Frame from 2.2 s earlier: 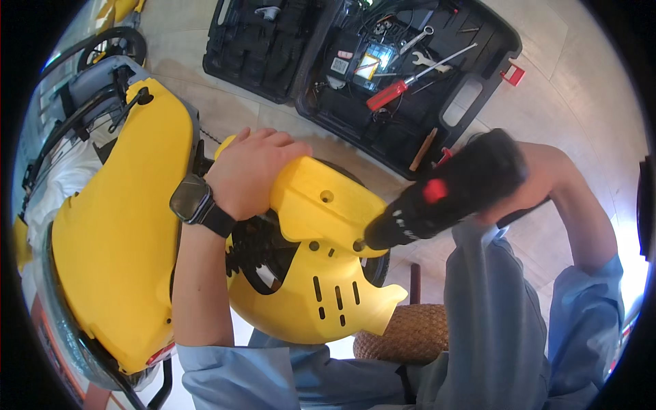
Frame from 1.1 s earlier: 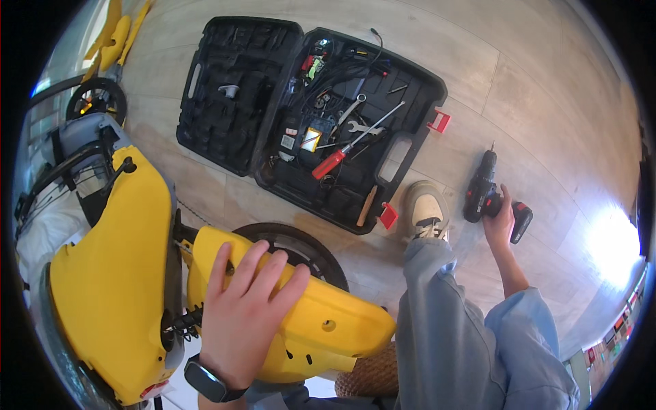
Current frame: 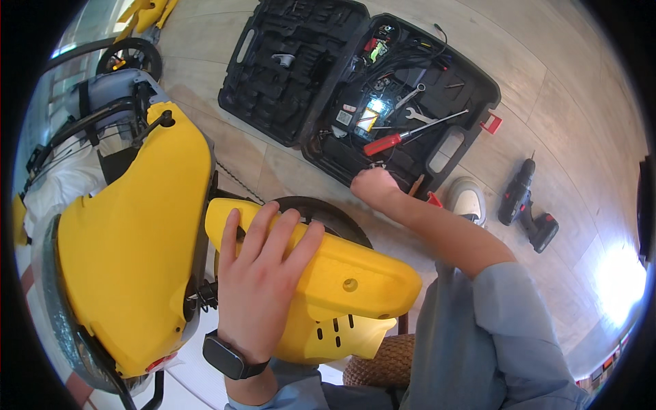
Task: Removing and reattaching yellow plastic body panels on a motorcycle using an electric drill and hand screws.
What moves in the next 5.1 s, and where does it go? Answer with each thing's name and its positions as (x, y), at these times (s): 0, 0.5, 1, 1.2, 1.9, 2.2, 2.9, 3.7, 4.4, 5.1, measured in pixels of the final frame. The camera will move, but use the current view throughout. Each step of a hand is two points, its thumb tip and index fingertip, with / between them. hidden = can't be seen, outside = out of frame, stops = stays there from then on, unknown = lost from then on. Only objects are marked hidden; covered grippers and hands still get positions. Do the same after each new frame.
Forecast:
long yellow plastic side cover: (313, 262) (325, 249) (331, 245) (332, 245) (331, 242) (331, 240) (337, 240) stops
small black screw: hidden (370, 271) (382, 260) (383, 261) (381, 259) (386, 255) (390, 257) stops
left hand: (283, 264)/(311, 229) (312, 249)/(322, 213) (322, 245)/(337, 210) (325, 245)/(337, 209) (322, 241)/(337, 206) (322, 240)/(339, 202) (331, 241)/(345, 203) (324, 241)/(338, 200) (328, 242)/(340, 202) (320, 246)/(341, 203)
right hand: (364, 192)/(364, 190) (385, 269)/(383, 261) (391, 256)/(390, 213) (391, 260)/(386, 219) (393, 265)/(392, 248) (397, 266)/(399, 247) (404, 262)/(404, 249) (407, 257)/(402, 244) stops

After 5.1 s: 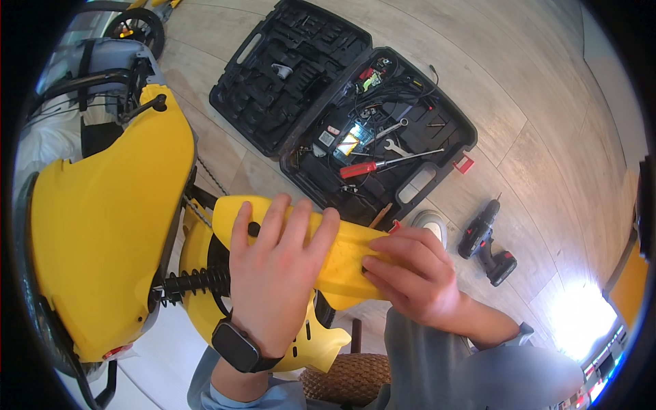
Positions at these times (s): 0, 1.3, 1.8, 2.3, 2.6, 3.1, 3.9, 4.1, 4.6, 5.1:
long yellow plastic side cover: (316, 252) (375, 149) (383, 138) (395, 140) stops
left hand: (298, 254)/(324, 216) (323, 376)/(313, 377) (293, 361)/(275, 365) (283, 350)/(270, 352) (267, 328)/(248, 310) (266, 326)/(246, 313) (271, 313)/(255, 311) (274, 308)/(261, 306) (290, 288)/(284, 277) outside
right hand: (376, 276)/(375, 260) (412, 179)/(412, 170) (414, 150)/(416, 148) (428, 163)/(442, 154) (440, 197)/(446, 184) (488, 268)/(505, 256) (506, 271)/(519, 261) (505, 257)/(518, 248) (565, 172)/(581, 148) (564, 169)/(577, 134)

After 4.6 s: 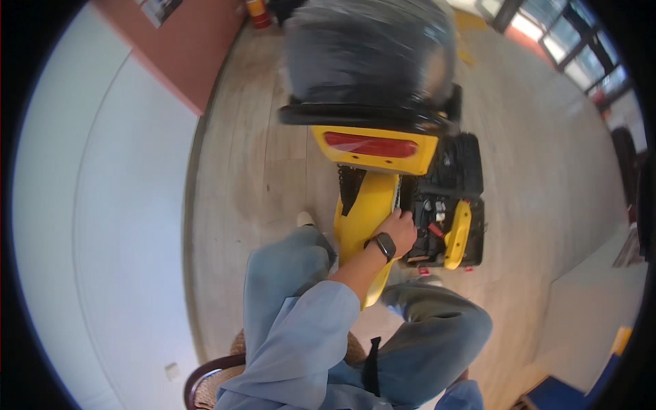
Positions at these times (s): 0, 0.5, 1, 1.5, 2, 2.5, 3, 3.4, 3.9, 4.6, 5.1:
black cordless drill: (453, 308) (453, 308) (453, 308) (453, 308) (442, 312) (491, 314) (450, 306) (303, 257) (272, 204) (296, 214) (299, 211)
left hand: (407, 242)/(403, 235) (336, 333)/(318, 332) (221, 357)/(209, 352) (222, 287)/(216, 276) (223, 210)/(217, 198) (217, 257)/(212, 255) (310, 221)/(306, 221) (317, 227)/(316, 257) (280, 226)/(290, 212) (309, 232)/(317, 233) (309, 232)/(319, 234)
right hand: (511, 298)/(524, 292) (516, 287)/(528, 277) (442, 330)/(454, 327) (417, 346)/(427, 345) (422, 325)/(437, 320) (483, 324)/(497, 316) (410, 331)/(439, 286) (313, 300)/(332, 271) (278, 243)/(304, 215) (409, 229)/(426, 214) (409, 233)/(427, 216)

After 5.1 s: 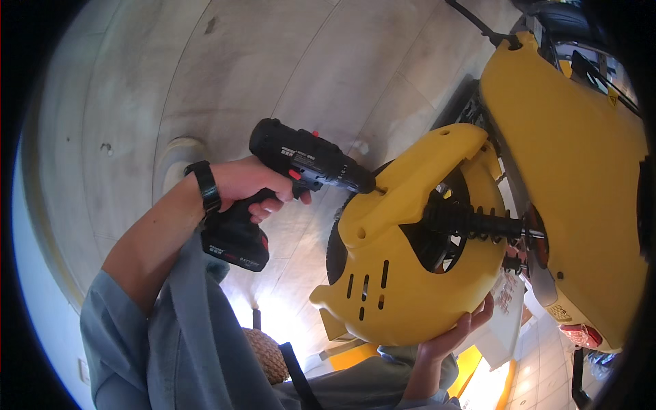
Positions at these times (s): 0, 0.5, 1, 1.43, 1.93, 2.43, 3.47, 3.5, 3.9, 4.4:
black cordless drill: (295, 166) (301, 160) (263, 164) (285, 142) (351, 95) (358, 101) stops
small black screw: hidden hidden hidden hidden (441, 133) (441, 133) (445, 123) (445, 123) (446, 119) (451, 115)
left hand: (285, 200)/(299, 203) (286, 197)/(300, 197) (260, 201)/(273, 196) (278, 186)/(291, 183) (347, 124)/(352, 129) (351, 133)/(354, 137) (355, 128)/(352, 131) stops
right hand: (467, 314)/(482, 289) (449, 313)/(486, 293) (438, 301)/(478, 283) (448, 313)/(484, 290) (418, 337)/(421, 333) (428, 325)/(459, 309) (452, 317)/(480, 292) stops

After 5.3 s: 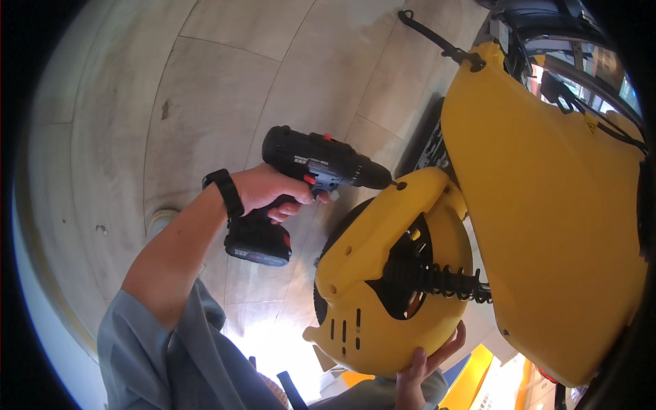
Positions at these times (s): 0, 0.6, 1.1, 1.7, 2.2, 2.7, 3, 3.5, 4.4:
black cordless drill: (313, 167) (274, 179) (252, 238) (273, 231) (276, 225) stops
small black screw: (400, 186) (376, 115) stops
left hand: (310, 200)/(323, 200) (271, 215)/(282, 212) (243, 272)/(254, 266) (264, 263)/(274, 261) (264, 255)/(273, 252) stops

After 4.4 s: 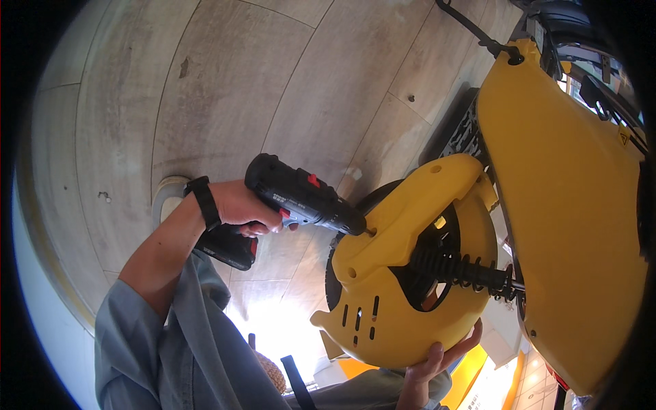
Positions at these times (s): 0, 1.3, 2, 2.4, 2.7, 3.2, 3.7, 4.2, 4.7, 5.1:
black cordless drill: (293, 199) (297, 195) (296, 195) (294, 193) (292, 194) (292, 195) (272, 185) (275, 241) (285, 236) (282, 234)
left hand: (279, 230)/(289, 228) (283, 230)/(285, 228) (281, 229)/(284, 227) (280, 225)/(282, 226) (278, 225)/(281, 225) (277, 228)/(286, 228) (256, 225)/(274, 222) (253, 270)/(270, 256) (264, 264)/(280, 256) (262, 264)/(280, 258)

